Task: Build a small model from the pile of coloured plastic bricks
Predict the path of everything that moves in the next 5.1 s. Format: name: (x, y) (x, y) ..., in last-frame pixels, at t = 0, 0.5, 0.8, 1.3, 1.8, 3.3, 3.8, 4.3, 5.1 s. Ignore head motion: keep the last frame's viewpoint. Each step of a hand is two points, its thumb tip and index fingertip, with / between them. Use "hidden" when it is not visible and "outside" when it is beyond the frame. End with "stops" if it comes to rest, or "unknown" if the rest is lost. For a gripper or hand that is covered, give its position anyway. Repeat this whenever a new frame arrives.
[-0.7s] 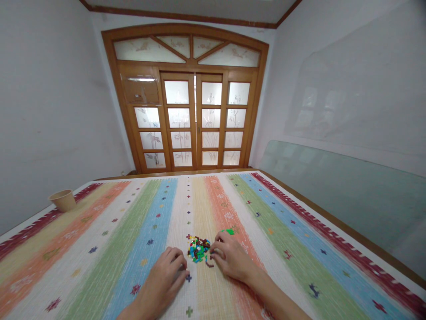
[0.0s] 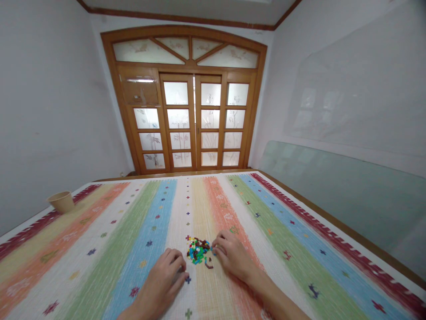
small green plastic brick: (212, 248) (232, 227) (232, 228) (235, 232) (234, 232) stops
right hand: (217, 249)/(212, 251) (232, 228)/(229, 231) (233, 228)/(231, 231) (236, 231)/(234, 232) (237, 232)/(233, 233) (236, 232)/(233, 233) (234, 230)/(229, 232) (223, 239)/(219, 242) (210, 261)/(207, 261)

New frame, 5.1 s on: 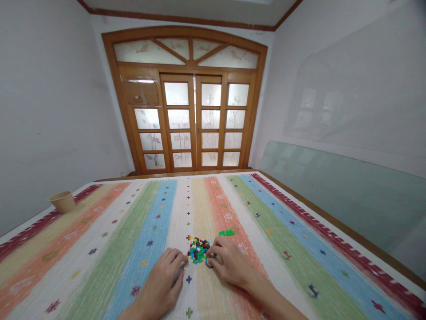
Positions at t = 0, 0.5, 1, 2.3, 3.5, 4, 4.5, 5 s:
small green plastic brick: (204, 254) (204, 255) (205, 257) (213, 247) (235, 230) stops
right hand: (210, 261)/(207, 261) (210, 262)/(206, 262) (209, 263)/(206, 263) (216, 249)/(212, 250) (237, 230)/(234, 231) stops

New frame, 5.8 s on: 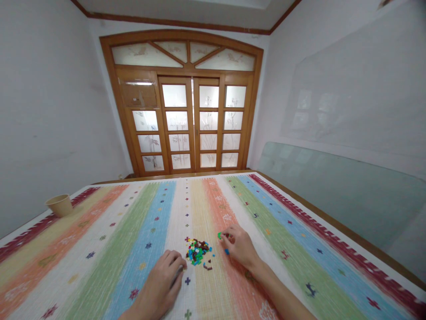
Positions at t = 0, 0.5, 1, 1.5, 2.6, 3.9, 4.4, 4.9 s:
small green plastic brick: (200, 259) (200, 259) (201, 259) (201, 260) (203, 261) (205, 257) (224, 233) (228, 232)
left hand: (181, 271)/(187, 274) (181, 272)/(187, 274) (181, 271)/(188, 273) (181, 274)/(197, 259) (183, 274)/(186, 277) stops
right hand: (223, 236)/(220, 240) (206, 264)/(202, 263) (207, 265)/(203, 263) (205, 268)/(202, 264) (208, 270)/(204, 268) (210, 260)/(205, 261) (226, 234)/(223, 237) (231, 230)/(224, 232)

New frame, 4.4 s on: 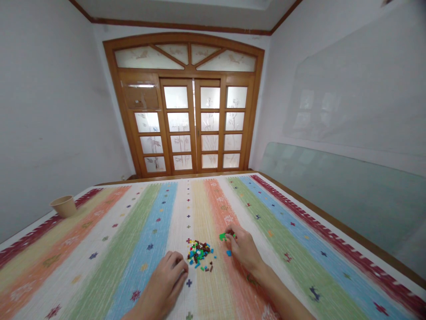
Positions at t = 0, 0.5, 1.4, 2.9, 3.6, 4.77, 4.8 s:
right hand: (228, 235)/(225, 239) (233, 231)/(226, 233) (235, 239)/(229, 242) (235, 237)/(231, 239) (218, 247)/(214, 250) (204, 271)/(203, 275) (204, 271)/(203, 275)

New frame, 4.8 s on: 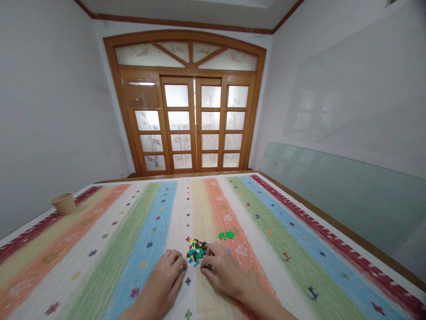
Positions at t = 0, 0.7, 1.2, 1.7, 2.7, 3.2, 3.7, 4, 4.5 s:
small green plastic brick: (202, 267) (203, 262) (214, 247) (215, 246) (233, 231) stops
right hand: (203, 270)/(202, 273) (206, 264)/(203, 266) (216, 251)/(213, 251) (220, 249)/(216, 249) (236, 231)/(232, 233) (238, 234)/(234, 237) stops

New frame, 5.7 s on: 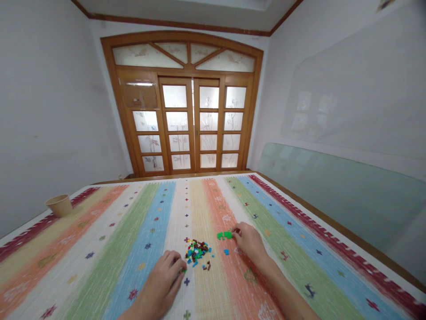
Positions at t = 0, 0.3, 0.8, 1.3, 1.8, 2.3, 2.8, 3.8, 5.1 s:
right hand: (235, 234)/(231, 234) (228, 235)/(224, 237) (202, 264)/(199, 259) (202, 268)/(197, 262) (202, 267)/(196, 260) (201, 267)/(197, 262) (202, 267)/(200, 265) (206, 263)/(199, 264) (210, 260)/(200, 261)

